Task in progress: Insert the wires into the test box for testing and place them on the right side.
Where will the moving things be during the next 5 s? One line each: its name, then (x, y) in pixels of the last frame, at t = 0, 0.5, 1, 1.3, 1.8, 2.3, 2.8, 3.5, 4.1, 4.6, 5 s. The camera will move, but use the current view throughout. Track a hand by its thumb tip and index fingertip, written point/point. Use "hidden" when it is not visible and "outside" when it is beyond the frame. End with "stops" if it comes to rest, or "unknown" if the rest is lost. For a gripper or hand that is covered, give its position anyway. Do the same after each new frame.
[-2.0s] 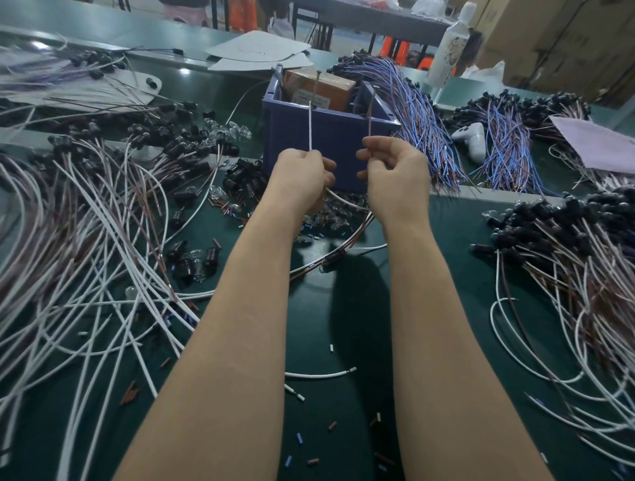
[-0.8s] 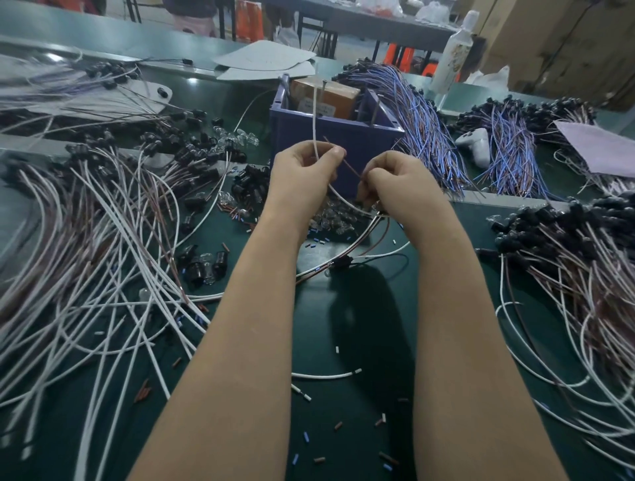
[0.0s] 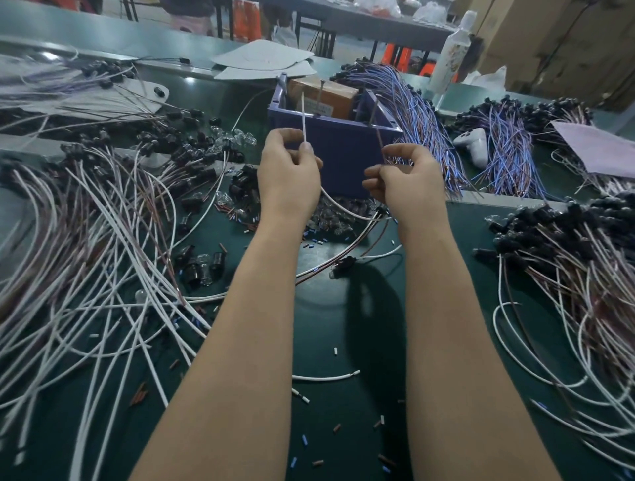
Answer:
black lamp socket with white and brown wires: (359, 217) (361, 215) (362, 214) (362, 216) (363, 218) (363, 218) (358, 198) (271, 140) (253, 168) (259, 165) (253, 162)
left hand: (300, 140)/(303, 134) (308, 146)/(310, 134) (314, 142)/(315, 132) (320, 142)/(321, 130) (322, 142)/(325, 128) (321, 143)/(323, 128) (289, 135)/(287, 124) (374, 118)/(378, 125) (367, 152)/(361, 182) (356, 170)/(354, 194) (354, 165)/(350, 188)
right hand: (389, 171)/(385, 152) (381, 171)/(373, 145) (380, 172)/(376, 142) (380, 173)/(371, 144) (380, 173)/(370, 142) (386, 171)/(381, 143) (401, 153)/(398, 145) (362, 127)/(358, 136) (360, 149)/(372, 168) (351, 167)/(355, 183) (349, 160)/(345, 179)

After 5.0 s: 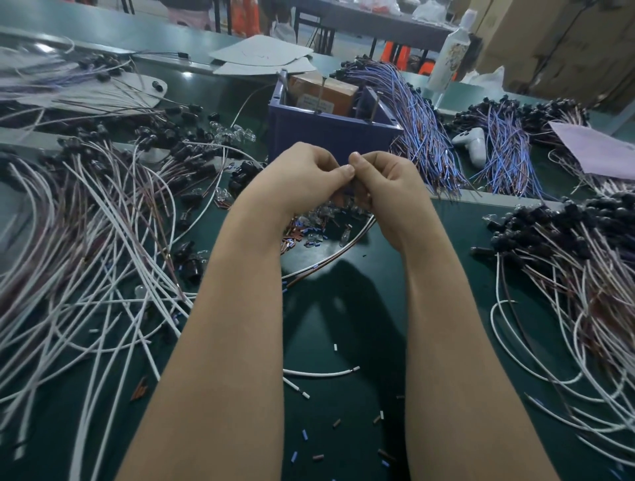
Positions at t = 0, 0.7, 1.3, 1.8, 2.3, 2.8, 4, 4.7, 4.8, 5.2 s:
black lamp socket with white and brown wires: (252, 159) (250, 161) (253, 159) (336, 176) (341, 148) (342, 151) (359, 158) (356, 163) (358, 165) (352, 146)
small clear bulb: hidden hidden hidden hidden (371, 135) (355, 147) hidden hidden hidden hidden
left hand: (354, 163)/(349, 186) (353, 171)/(349, 195) (338, 152)/(348, 145) (339, 157)/(347, 141) (344, 158)/(348, 144) (346, 160)/(349, 148) (361, 160)/(353, 162) (355, 168)/(354, 164) (358, 170)/(354, 166) (342, 132)/(357, 171)
right hand: (348, 158)/(345, 177) (347, 164)/(343, 182) (344, 201)/(343, 194) (346, 232)/(349, 230) (368, 148)/(366, 127) (363, 141)/(362, 129) (364, 155)/(366, 154) (357, 155)/(353, 164) (360, 156)/(355, 166) (412, 138)/(398, 147)

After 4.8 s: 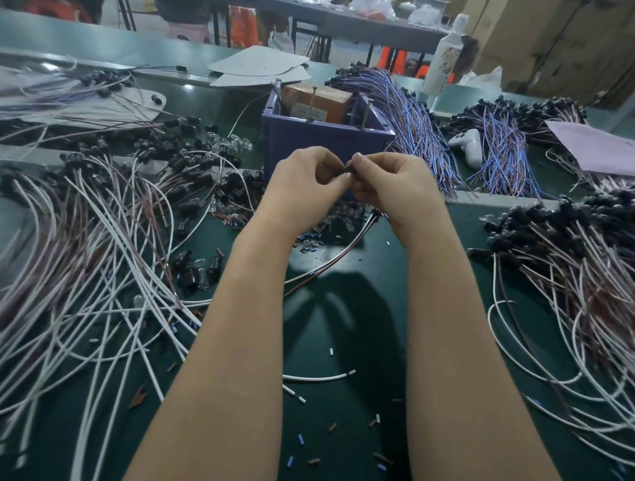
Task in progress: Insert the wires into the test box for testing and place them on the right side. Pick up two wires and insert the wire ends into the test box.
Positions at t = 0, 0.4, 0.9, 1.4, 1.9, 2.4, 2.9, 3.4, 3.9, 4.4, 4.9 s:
black lamp socket with white and brown wires: (349, 169) (343, 151) (304, 193) (346, 210) (350, 238) (349, 228) (347, 228) (346, 231) (346, 232) (374, 209) (348, 254)
left hand: (349, 174)/(345, 170) (332, 137)/(349, 175) (308, 118)/(322, 146) (329, 184)/(325, 216) (286, 169)/(304, 184) (292, 174)/(307, 186) (291, 175)/(306, 186) (302, 176)/(315, 190) (307, 176)/(321, 189) (353, 187)/(380, 190) (306, 235)/(301, 229)
right hand: (351, 160)/(347, 170) (402, 141)/(388, 150) (335, 174)/(321, 194) (335, 183)/(328, 201) (346, 197)/(344, 209) (368, 177)/(374, 169) (381, 159)/(381, 153) (373, 169)/(364, 151) (373, 169)/(363, 152) (473, 97)/(470, 92) (326, 224)/(325, 222)

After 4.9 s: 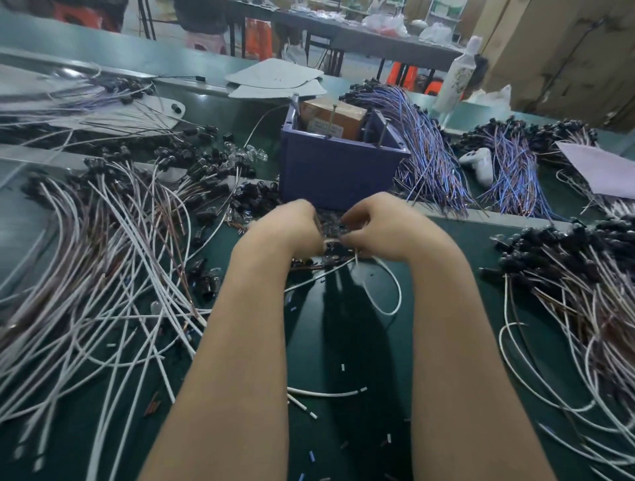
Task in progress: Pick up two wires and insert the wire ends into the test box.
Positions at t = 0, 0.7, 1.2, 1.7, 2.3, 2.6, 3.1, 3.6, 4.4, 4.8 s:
black lamp socket with white and brown wires: (362, 268) (204, 51) (155, 61) hidden hidden hidden hidden hidden hidden hidden
black lamp socket with white and brown wires: hidden hidden hidden (158, 150) (202, 136) (348, 147) (424, 188) (357, 240) (351, 240) (360, 239)
left hand: (321, 247)/(317, 240) outside/(180, 71) (88, 31)/(105, 26) (120, 116)/(130, 114) (185, 130)/(194, 134) (343, 154)/(344, 155) (373, 198)/(361, 219) (362, 187)/(363, 200) (369, 190)/(372, 179) (358, 180)/(364, 165)
right hand: (342, 238)/(340, 235) outside (190, 80)/(178, 74) (161, 161)/(180, 166) (207, 133)/(212, 117) (362, 141)/(358, 139) (514, 155)/(510, 156) (367, 174)/(361, 176) (378, 186)/(367, 177) (354, 184)/(352, 189)

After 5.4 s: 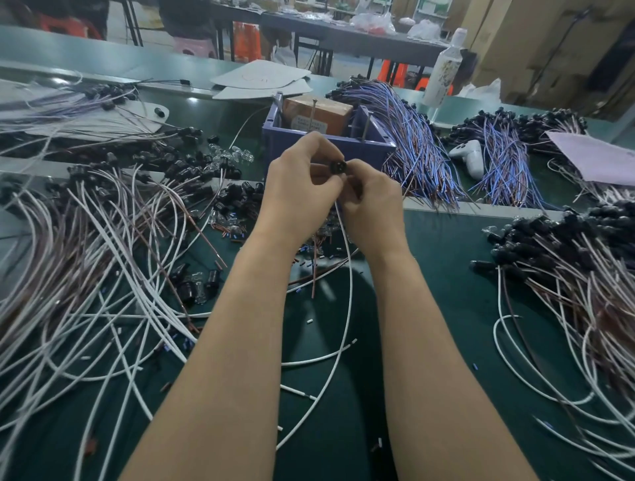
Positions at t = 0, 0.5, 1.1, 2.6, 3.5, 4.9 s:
black lamp socket with white and brown wires: (345, 243) (330, 242) (335, 237) (329, 248) (327, 243) (299, 267)
small clear bulb: hidden hidden hidden hidden (337, 143) (347, 167)
left hand: (337, 178)/(342, 163) (323, 168)/(331, 153) (327, 166)/(333, 158) (324, 154)/(331, 130) (323, 163)/(328, 148) (345, 178)/(340, 177)
right hand: (343, 178)/(332, 179) (339, 181)/(322, 175) (328, 158)/(329, 157) (319, 230)/(323, 225) (342, 133)/(346, 133) (345, 155)/(350, 168)

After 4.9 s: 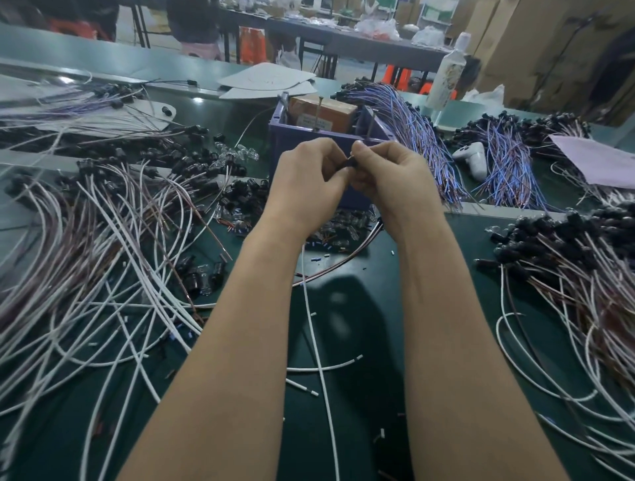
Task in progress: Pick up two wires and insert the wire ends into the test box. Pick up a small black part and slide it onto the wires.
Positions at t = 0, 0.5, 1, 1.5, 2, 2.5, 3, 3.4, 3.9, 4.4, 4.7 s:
black lamp socket with white and brown wires: (304, 258) (312, 247) (318, 155) (361, 203) (368, 218) (365, 243) (366, 247) (357, 246) (350, 251) (338, 248) (331, 242)
left hand: (351, 169)/(346, 169) (358, 127)/(337, 158) (315, 108)/(332, 123) (347, 207)/(355, 219) (300, 126)/(318, 141) (330, 192)/(336, 221) (335, 217)/(334, 244) (328, 170)/(330, 198) (341, 172)/(346, 193) (344, 181)/(345, 202) (314, 152)/(322, 163)
right hand: (351, 147)/(356, 160) (395, 128)/(393, 139) (325, 183)/(320, 193) (352, 155)/(342, 162) (349, 185)/(341, 195) (353, 163)/(341, 173) (345, 176)/(335, 185) (336, 168)/(328, 178) (353, 165)/(346, 171) (363, 171)/(358, 179) (335, 169)/(316, 195)

